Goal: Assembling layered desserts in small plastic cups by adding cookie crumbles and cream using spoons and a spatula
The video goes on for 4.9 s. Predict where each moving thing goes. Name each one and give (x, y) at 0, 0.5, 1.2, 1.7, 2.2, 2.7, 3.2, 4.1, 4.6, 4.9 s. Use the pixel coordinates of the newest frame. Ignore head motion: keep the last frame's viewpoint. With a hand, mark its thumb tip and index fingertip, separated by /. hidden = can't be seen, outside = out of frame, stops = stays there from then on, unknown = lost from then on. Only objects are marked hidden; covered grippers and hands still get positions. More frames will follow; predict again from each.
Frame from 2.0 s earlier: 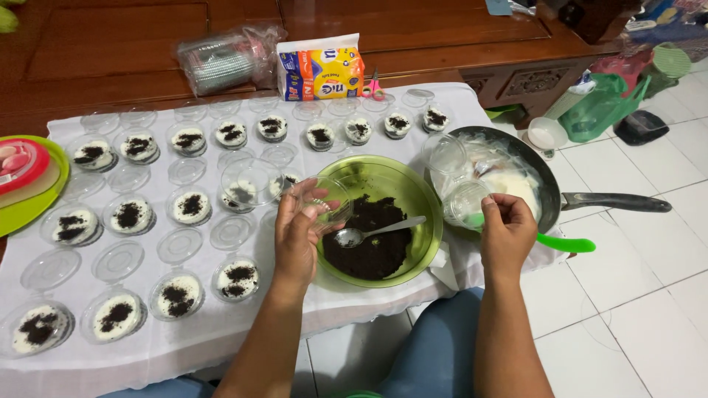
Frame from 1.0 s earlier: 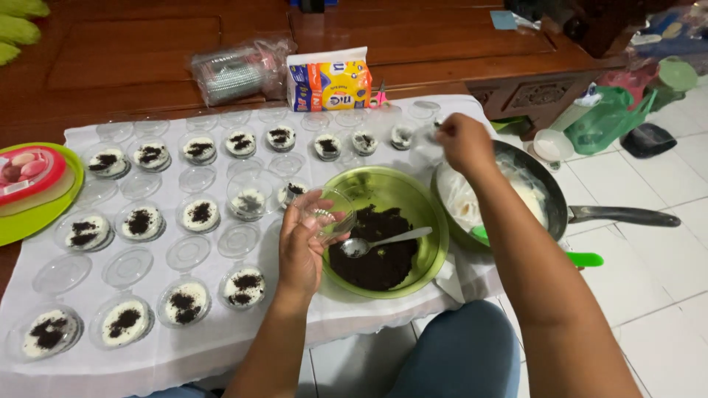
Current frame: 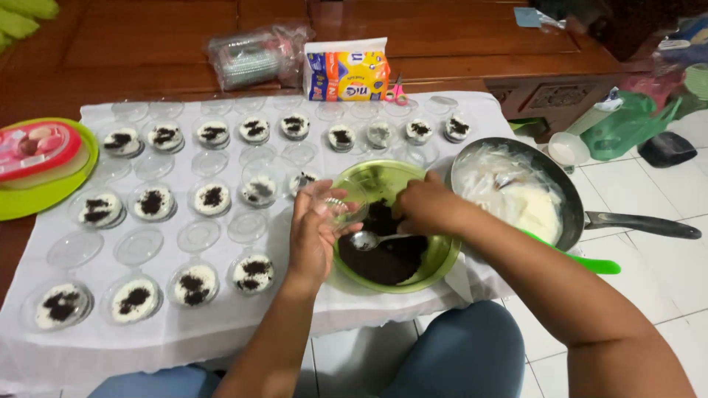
clear plastic cup with hinged lid: (342, 206) (337, 204) (342, 200) (342, 198) (345, 200) (388, 199) (390, 205) (390, 221) (379, 216) (379, 215)
metal spoon: (385, 238) (389, 215) (403, 230) (401, 235) (422, 221) (425, 187) (420, 183) (416, 220) (475, 192) (442, 220)
left hand: (323, 205)/(326, 183) (318, 200)/(326, 183) (324, 197)/(331, 180) (323, 195)/(330, 179) (330, 190)/(334, 176) (367, 173)/(390, 185) (368, 171)/(394, 182) (370, 185)/(397, 198) (356, 184)/(385, 193) (356, 179)/(387, 191)
right hand: (399, 230)/(401, 221) (396, 209)/(398, 206) (427, 221)/(425, 228) (431, 234)/(429, 229) (452, 220)/(449, 213) (460, 189)/(460, 178) (464, 187)/(467, 188) (445, 204)/(469, 213) (508, 186)/(523, 191) (470, 221)/(474, 216)

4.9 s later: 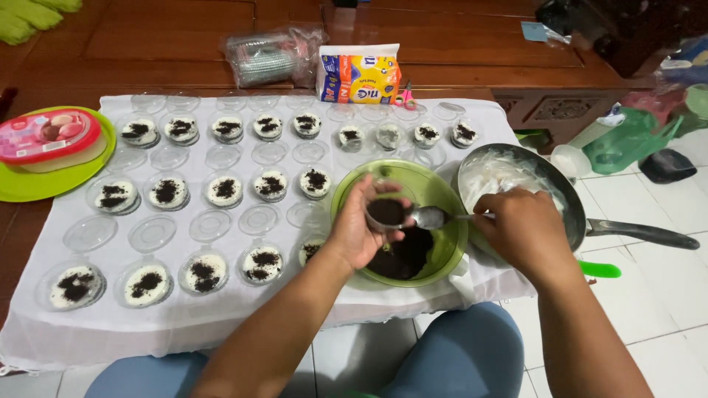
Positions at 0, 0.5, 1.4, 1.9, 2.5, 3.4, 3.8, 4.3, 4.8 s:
clear plastic cup with hinged lid: (388, 210) (395, 211) (422, 221) (419, 222) (421, 222) (421, 221) (424, 220) stops
metal spoon: (451, 217) (411, 244) (460, 232) stops
green plastic spatula: (586, 268) (586, 268) (610, 188) (616, 229) (569, 222) (605, 201) (629, 207) (635, 210) (635, 211)
left hand: (368, 174)/(397, 188) (374, 177)/(404, 191) (405, 186)/(435, 202) (402, 188)/(432, 203) (403, 187)/(434, 204) (407, 185)/(436, 204) stops
right hand: (477, 220)/(481, 216) (433, 243)/(427, 238) (575, 202)/(574, 196) (577, 244)/(581, 242) (534, 230)/(535, 233) (555, 214)/(548, 215) (580, 222)/(573, 222) (595, 224)/(591, 224) (602, 231)/(597, 233)

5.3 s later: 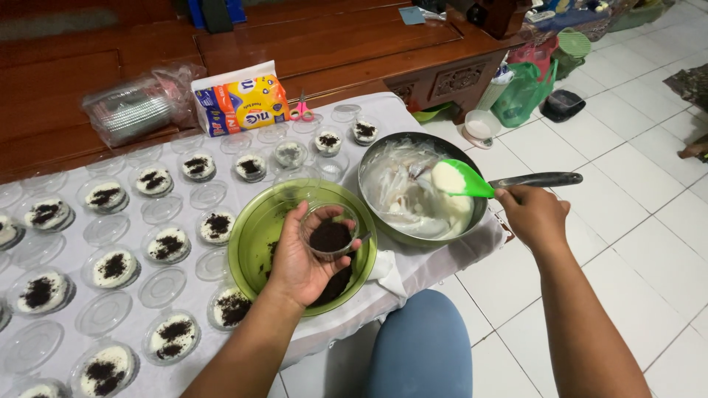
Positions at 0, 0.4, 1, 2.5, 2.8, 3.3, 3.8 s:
clear plastic cup with hinged lid: (330, 232) (352, 208) (405, 175) (395, 180) stops
green plastic spatula: (479, 186) (490, 174) (465, 136) (452, 150) (447, 154) (451, 153) (454, 159)
left hand: (303, 203)/(339, 212) (331, 174)/(359, 189) (397, 150)/(411, 155) (380, 154)/(389, 163) (374, 154)/(384, 164) (370, 155)/(389, 163) (369, 158)/(390, 165)
right hand: (494, 192)/(499, 195) (507, 184)/(509, 187) (488, 134)/(492, 134) (481, 149)/(484, 152) (471, 155)/(480, 158) (481, 154)/(487, 163) (483, 163)/(490, 168)

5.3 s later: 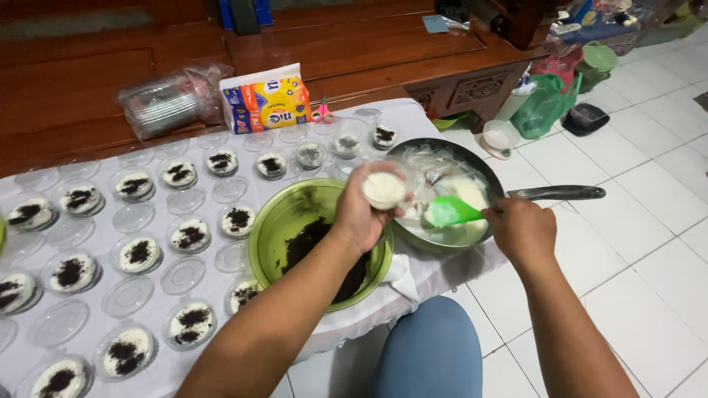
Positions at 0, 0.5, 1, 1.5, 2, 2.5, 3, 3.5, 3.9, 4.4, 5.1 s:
clear plastic cup with hinged lid: (384, 188) (365, 196) (328, 202) (244, 219) (109, 261) (96, 271) (92, 282) (114, 283) (123, 278) (124, 274) (106, 285)
metal spoon: hidden (357, 251) (347, 252) (335, 259) stops
left hand: (367, 164)/(392, 166) (337, 160)/(376, 179) (311, 172)/(336, 183) (229, 190)/(251, 191) (86, 238)/(105, 232) (78, 246)/(87, 248) (79, 255)/(84, 261) (103, 259)/(108, 262) (91, 271)/(107, 258) (88, 275)/(107, 254) (167, 232)/(165, 222)
right hand: (488, 214)/(493, 215) (482, 213)/(489, 211) (391, 230)/(394, 229) (353, 245)/(357, 246) (357, 249)/(359, 248) (357, 249)/(360, 247) (348, 249)/(350, 248) (353, 247)/(355, 246) (353, 246)/(355, 245) (357, 245)/(359, 245) (360, 249)/(358, 244)

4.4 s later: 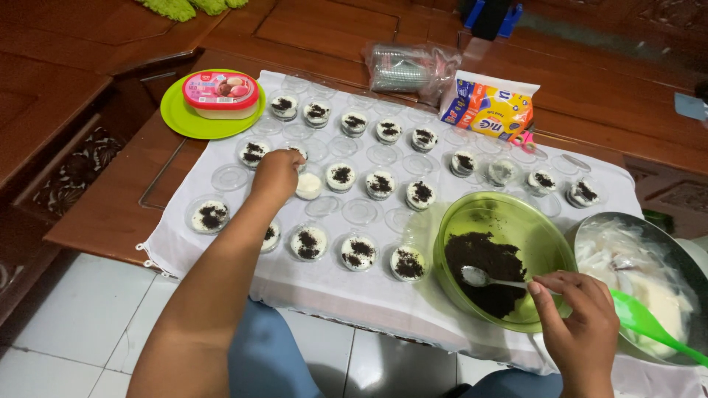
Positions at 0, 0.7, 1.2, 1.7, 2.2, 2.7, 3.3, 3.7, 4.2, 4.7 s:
clear plastic cup with hinged lid: (544, 205) (544, 205) (544, 205) (537, 205) (555, 174) (519, 212) (485, 205) (487, 209) (475, 202) (474, 205)
metal spoon: (494, 281) (496, 282) (506, 282) (506, 282) (506, 282) (506, 282) (511, 254) (534, 276) (508, 268) (518, 276)
left hand: (288, 171)/(305, 163) (369, 174)/(369, 164) (472, 190)/(473, 186) (483, 197)/(482, 193) (497, 188)/(490, 179) (493, 170)/(492, 175) (476, 179)/(475, 183) (476, 183)/(478, 185) (463, 174)/(467, 182) (456, 168)/(465, 181)
right hand: (535, 284)/(536, 284) (533, 288)/(532, 283) (554, 208)/(553, 204) (534, 213)/(537, 214) (565, 172)/(568, 179) (546, 216)/(546, 205) (534, 260)/(526, 265) (557, 272)/(550, 280) (529, 276)/(520, 269) (536, 290)/(529, 281)

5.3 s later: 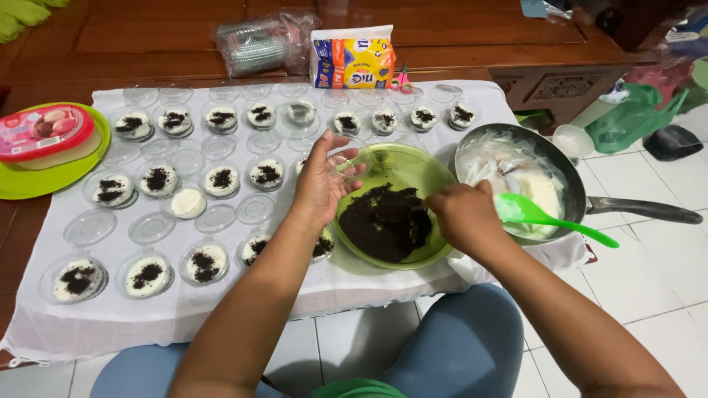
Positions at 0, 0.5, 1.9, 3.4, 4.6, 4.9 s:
clear plastic cup with hinged lid: (346, 164) (343, 164) (396, 196) (375, 185) (391, 195) (392, 194)
metal spoon: (420, 216) (405, 218) (420, 189) (405, 225) (422, 206) (422, 206)
green plastic spatula: (553, 221) (553, 221) (553, 221) (553, 221) (582, 198) (579, 198)
left hand: (328, 133)/(346, 142) (328, 132)/(347, 142) (379, 154)/(405, 177) (352, 147)/(386, 165) (374, 155)/(405, 177) (374, 155)/(406, 177)
right hand: (437, 210)/(432, 211) (425, 215)/(418, 213) (454, 184)/(455, 184) (438, 221)/(424, 219) (568, 204)/(572, 209) (568, 209)/(575, 214)

